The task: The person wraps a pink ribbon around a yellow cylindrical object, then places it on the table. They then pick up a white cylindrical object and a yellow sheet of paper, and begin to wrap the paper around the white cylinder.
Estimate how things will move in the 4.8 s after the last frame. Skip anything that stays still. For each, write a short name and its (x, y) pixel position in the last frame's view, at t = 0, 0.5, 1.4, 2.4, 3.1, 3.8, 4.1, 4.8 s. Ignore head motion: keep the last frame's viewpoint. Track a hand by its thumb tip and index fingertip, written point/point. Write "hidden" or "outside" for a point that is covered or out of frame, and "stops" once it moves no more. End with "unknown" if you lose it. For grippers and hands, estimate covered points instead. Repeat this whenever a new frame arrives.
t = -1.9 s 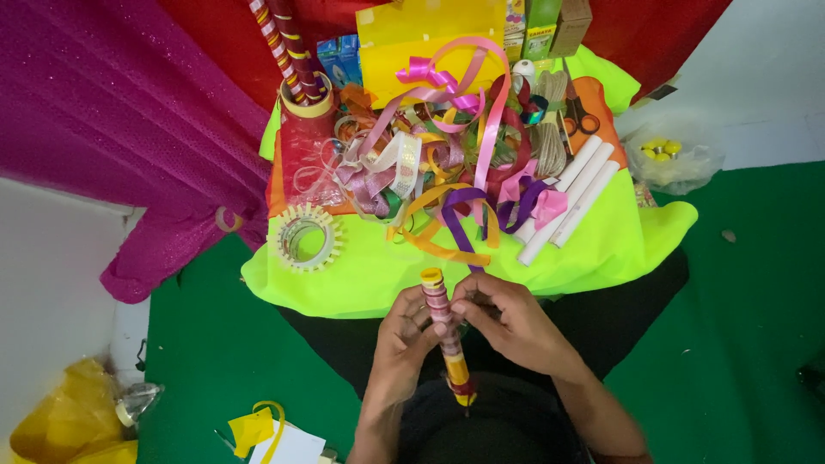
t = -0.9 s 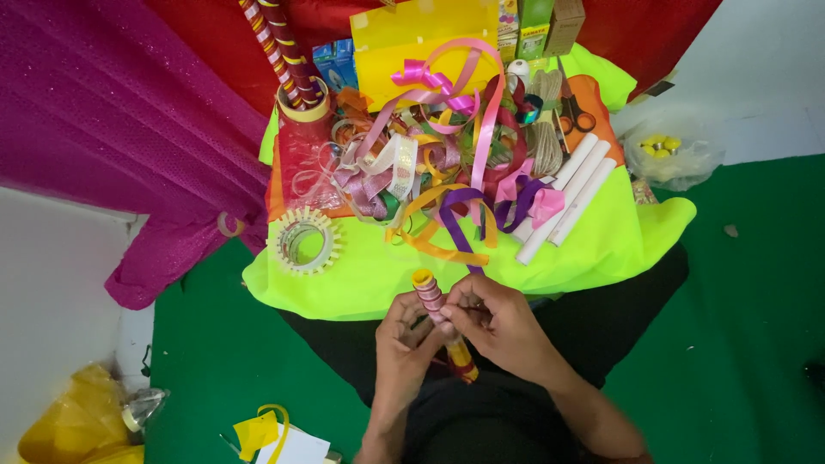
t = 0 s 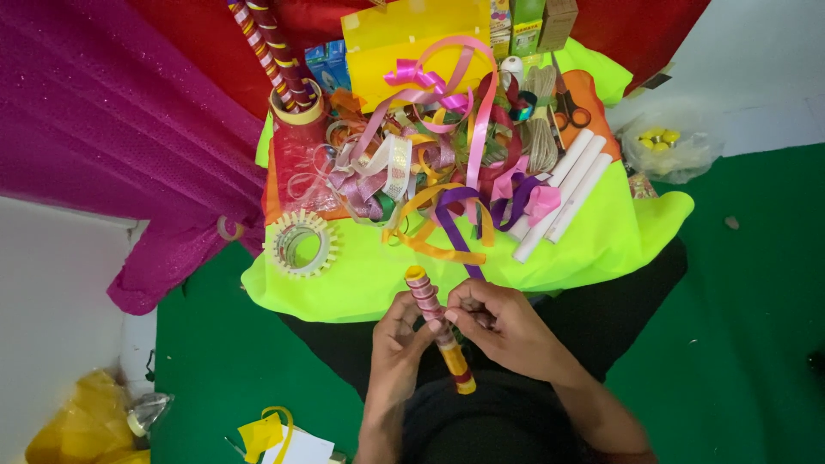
right hand: (449, 316)/(453, 319) (442, 308)/(448, 310) (451, 312)/(453, 314) (456, 305)/(455, 305) (443, 310)/(442, 306) stops

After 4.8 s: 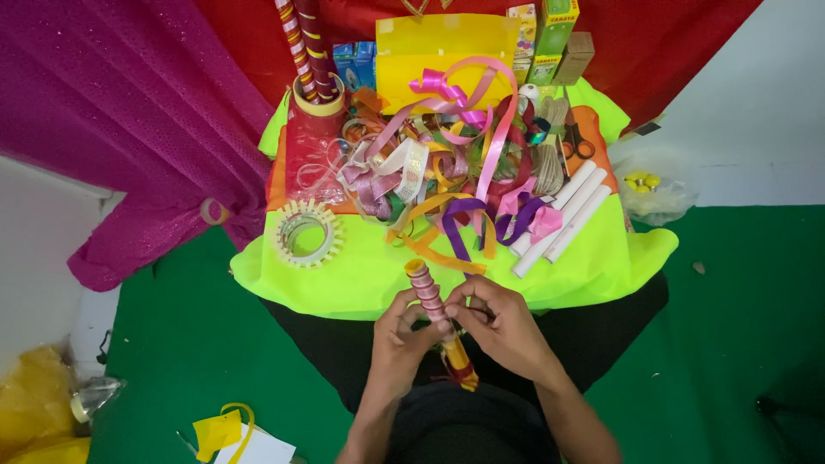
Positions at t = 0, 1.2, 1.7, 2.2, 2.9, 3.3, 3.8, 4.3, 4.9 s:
left hand: (450, 322)/(440, 292) (442, 320)/(435, 294) (448, 327)/(439, 292) (446, 324)/(434, 295) (445, 324)/(441, 294) (448, 328)/(437, 289) (449, 324)/(442, 295) (433, 321)/(435, 305) (433, 326)/(440, 304)
right hand: (449, 309)/(450, 311) (449, 311)/(454, 312) (454, 313)/(452, 311) (455, 311)/(456, 313) (450, 309)/(453, 313) (453, 312)/(454, 315) (454, 318)/(458, 315) (453, 325)/(453, 323) (449, 327)/(455, 328)

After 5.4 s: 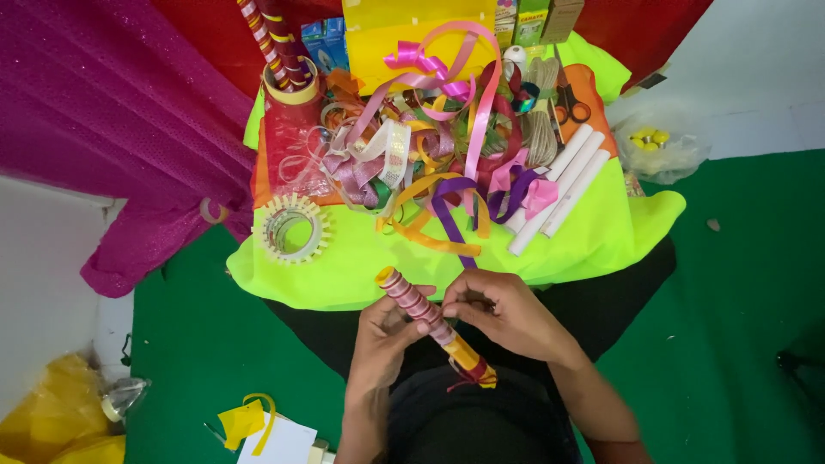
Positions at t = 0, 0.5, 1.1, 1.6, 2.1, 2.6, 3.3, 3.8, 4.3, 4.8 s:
yellow tube wrapped in pink ribbon and maroon thread: (436, 326) (430, 321) (422, 305) (433, 321) (433, 325) (435, 329) (436, 319) (438, 326) (429, 309) (445, 331)
left hand: (432, 324)/(430, 293) (426, 321)/(424, 302) (422, 312)/(419, 285) (426, 314)/(426, 295) (428, 316)/(428, 298) (428, 320)/(428, 301) (430, 312)/(432, 297) (430, 319)/(433, 303) (432, 309)/(430, 299) (436, 324)/(439, 310)

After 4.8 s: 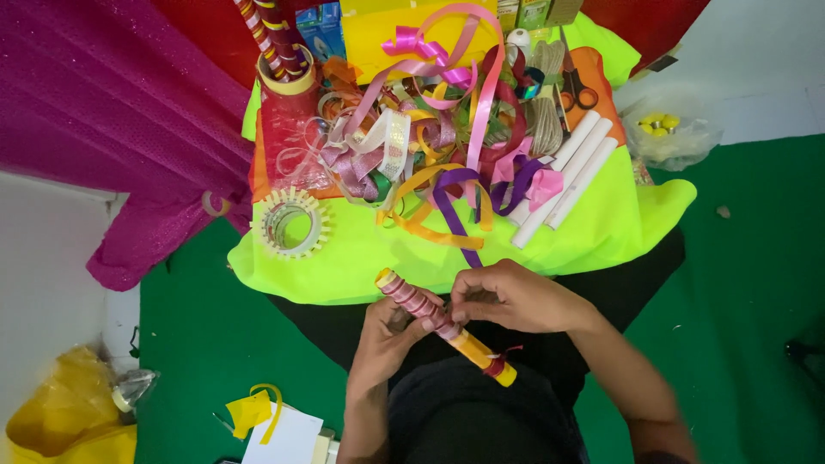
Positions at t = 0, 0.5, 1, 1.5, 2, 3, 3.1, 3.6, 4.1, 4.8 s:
yellow tube wrapped in pink ribbon and maroon thread: (445, 326) (446, 323) (442, 311) (443, 320) (443, 309) (445, 311) (442, 308) (443, 318) (439, 316) (445, 322)
left hand: (436, 319)/(439, 305) (436, 318)/(439, 298) (434, 307)/(435, 293) (432, 316)/(437, 300) (437, 307)/(434, 295) (435, 309)/(437, 283) (437, 310)/(431, 296) (441, 318)/(442, 304) stops

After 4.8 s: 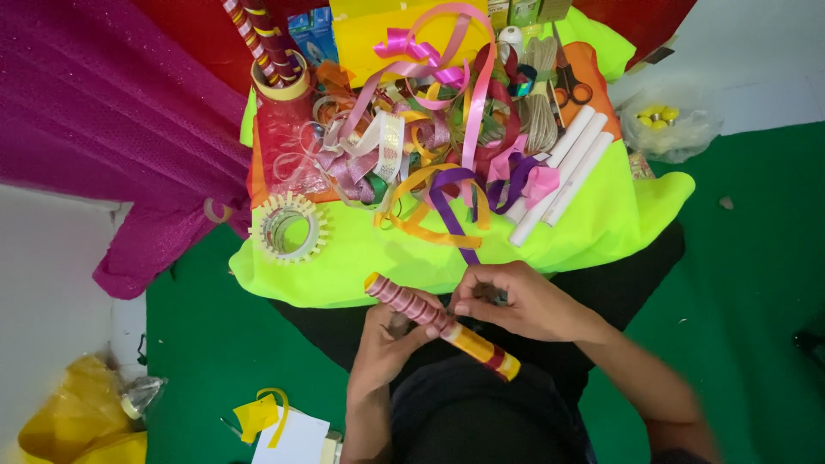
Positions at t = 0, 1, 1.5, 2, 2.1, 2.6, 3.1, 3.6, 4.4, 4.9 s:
yellow tube wrapped in pink ribbon and maroon thread: (442, 325) (438, 314) (438, 319) (435, 309) (442, 314) (441, 317) (431, 302) (435, 312) stops
left hand: (441, 325)/(439, 307) (440, 314)/(437, 307) (440, 322)/(437, 302) (436, 312)/(433, 297) (442, 316)/(438, 301) (440, 320)/(439, 306) (437, 310)/(433, 297) (437, 319)/(441, 301) (441, 314)/(439, 292) (437, 315)/(434, 287)

